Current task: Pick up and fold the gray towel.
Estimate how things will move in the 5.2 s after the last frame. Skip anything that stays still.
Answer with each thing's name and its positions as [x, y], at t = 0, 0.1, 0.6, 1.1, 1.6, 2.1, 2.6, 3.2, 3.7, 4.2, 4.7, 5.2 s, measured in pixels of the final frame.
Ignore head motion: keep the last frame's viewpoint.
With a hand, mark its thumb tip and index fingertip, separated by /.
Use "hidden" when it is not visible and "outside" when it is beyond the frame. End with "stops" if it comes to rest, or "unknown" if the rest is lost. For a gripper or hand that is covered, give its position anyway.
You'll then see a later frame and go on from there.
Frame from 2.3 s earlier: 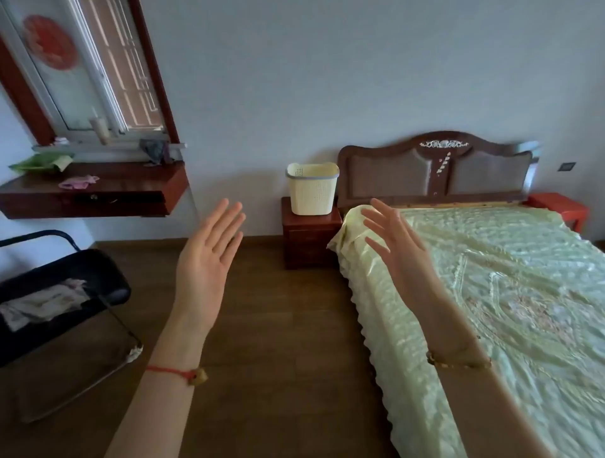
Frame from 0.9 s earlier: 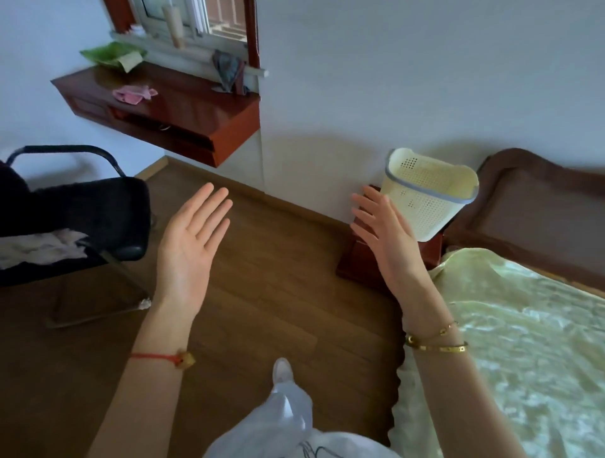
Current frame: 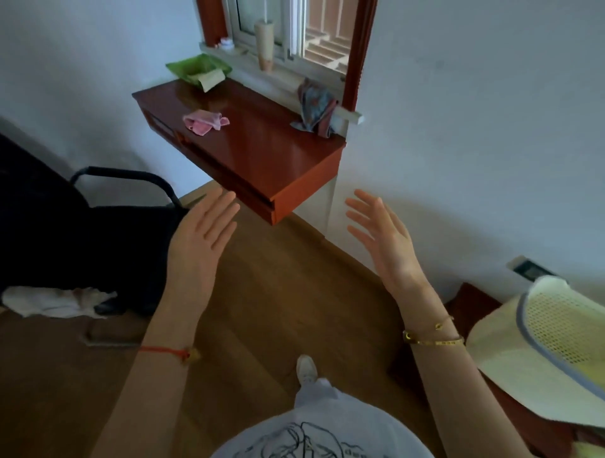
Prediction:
gray towel with pink dots: [316, 108] [316, 108] [316, 108] [316, 108] [316, 108] [317, 106] [310, 87] [290, 59] [267, 26] [262, 48] [274, 107] [276, 133]
left hand: [203, 208]/[221, 190] [203, 176]/[221, 163] [220, 105]/[232, 101] [259, 78]/[266, 75] [295, 71]/[301, 68] [303, 85]/[307, 83] [286, 65]/[287, 60] [261, 38]/[260, 29] outside outside [244, 70]/[244, 68] [248, 149]/[248, 143]
right hand: [373, 197]/[355, 191] [362, 163]/[344, 162] [329, 101]/[317, 105] [323, 81]/[317, 84] [317, 109]/[318, 115] [313, 118]/[315, 121] [324, 95]/[325, 95] [322, 45]/[325, 41] outside outside [300, 72]/[299, 69] [303, 150]/[303, 150]

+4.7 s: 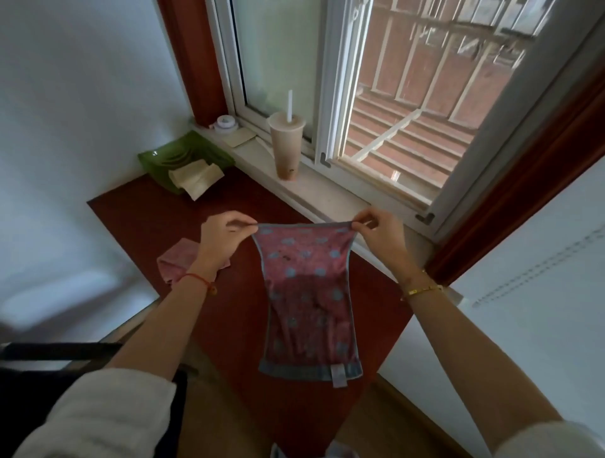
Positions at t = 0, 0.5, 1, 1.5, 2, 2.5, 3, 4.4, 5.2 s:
gray towel with pink dots: [308, 297] [307, 318] [308, 323] [309, 325] [308, 305] [308, 329] [303, 330] [294, 302] [309, 341]
left hand: [254, 229]/[254, 225] [260, 360]/[262, 355] [266, 329]/[267, 329] [269, 277]/[271, 271] [264, 263]/[268, 259] [265, 354]/[268, 351] [264, 344]/[253, 345] [264, 288]/[269, 267] [283, 367]/[296, 353]
right hand: [353, 226]/[353, 224] [358, 355]/[357, 354] [351, 328]/[352, 330] [348, 279]/[346, 275] [355, 260]/[351, 258] [359, 346]/[357, 342] [307, 302]/[305, 300] [326, 279]/[325, 268] [341, 355]/[333, 350]

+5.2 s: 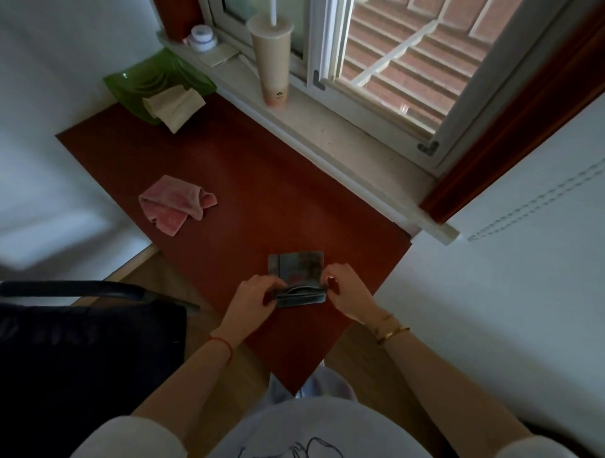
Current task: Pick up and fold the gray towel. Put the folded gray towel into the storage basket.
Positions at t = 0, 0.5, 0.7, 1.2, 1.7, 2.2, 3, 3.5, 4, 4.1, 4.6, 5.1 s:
gray towel with pink dots: [298, 277] [298, 278] [298, 279] [304, 292] [370, 410] outside outside outside outside outside outside outside
left hand: [271, 301]/[285, 288] [275, 265]/[272, 248] [275, 266]/[274, 252] [281, 288]/[278, 276] [349, 386]/[352, 363] outside outside outside outside outside outside outside
right hand: [330, 290]/[322, 286] [318, 257]/[322, 246] [317, 262]/[320, 253] [326, 288]/[328, 274] [411, 425]/[409, 415] outside outside outside outside outside outside outside

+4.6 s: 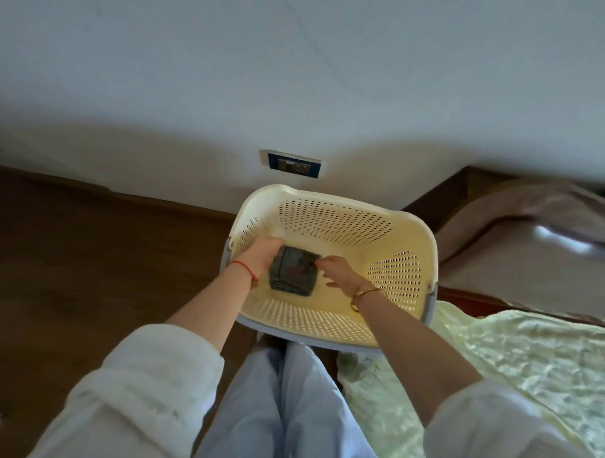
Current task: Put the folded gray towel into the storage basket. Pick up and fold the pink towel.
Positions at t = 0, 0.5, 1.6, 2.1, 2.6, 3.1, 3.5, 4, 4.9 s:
left hand: [285, 244]/[290, 247] [144, 272]/[162, 247] outside outside outside outside outside outside unknown
right hand: [317, 266]/[316, 267] [262, 240]/[253, 236] outside outside outside outside outside outside outside

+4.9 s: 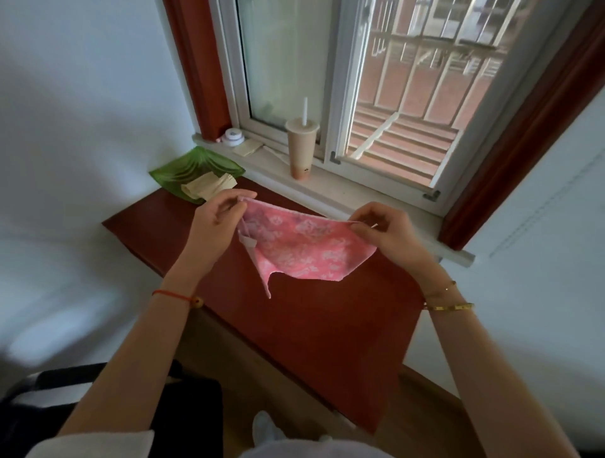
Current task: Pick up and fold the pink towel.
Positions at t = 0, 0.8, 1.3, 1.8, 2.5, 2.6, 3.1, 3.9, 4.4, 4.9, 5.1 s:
pink towel: [302, 246] [340, 289] [336, 302] [332, 305] [328, 304] [327, 297] [337, 265] [346, 315] [338, 330] stops
left hand: [241, 206]/[251, 197] [294, 254]/[305, 254] [291, 318]/[300, 317] [292, 309]/[281, 312] [290, 308]/[287, 303] [289, 297]/[286, 292] [315, 248]/[320, 241] [324, 282]/[332, 280] [316, 353]/[322, 352] [321, 309]/[319, 300] [320, 309]/[316, 310]
right hand: [352, 226]/[351, 223] [377, 255]/[376, 255] [375, 315]/[370, 317] [350, 289]/[349, 292] [294, 273]/[298, 278] [303, 264]/[306, 267] [363, 250]/[358, 238] [367, 283]/[367, 282] [354, 352]/[354, 348] [361, 311]/[362, 308] [364, 319]/[363, 313]

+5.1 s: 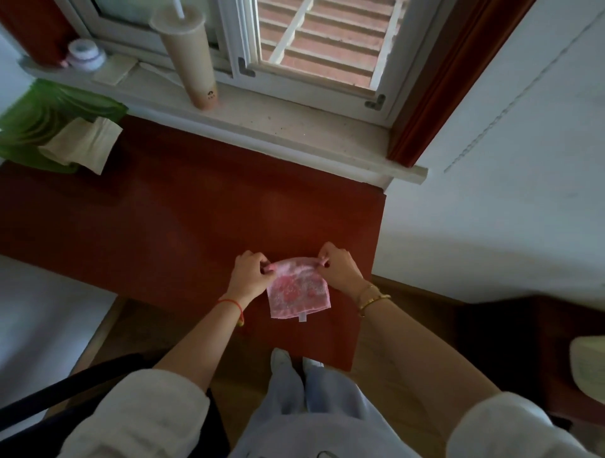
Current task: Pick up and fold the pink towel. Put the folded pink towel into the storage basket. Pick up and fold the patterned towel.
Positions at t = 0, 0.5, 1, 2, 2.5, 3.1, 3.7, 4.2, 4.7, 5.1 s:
pink towel: [298, 288] [371, 299] outside outside outside outside outside hidden hidden hidden
left hand: [272, 268]/[269, 270] [347, 287]/[345, 283] outside outside outside outside outside outside outside outside
right hand: [322, 265]/[320, 259] [405, 304]/[399, 287] outside outside outside outside outside outside outside outside

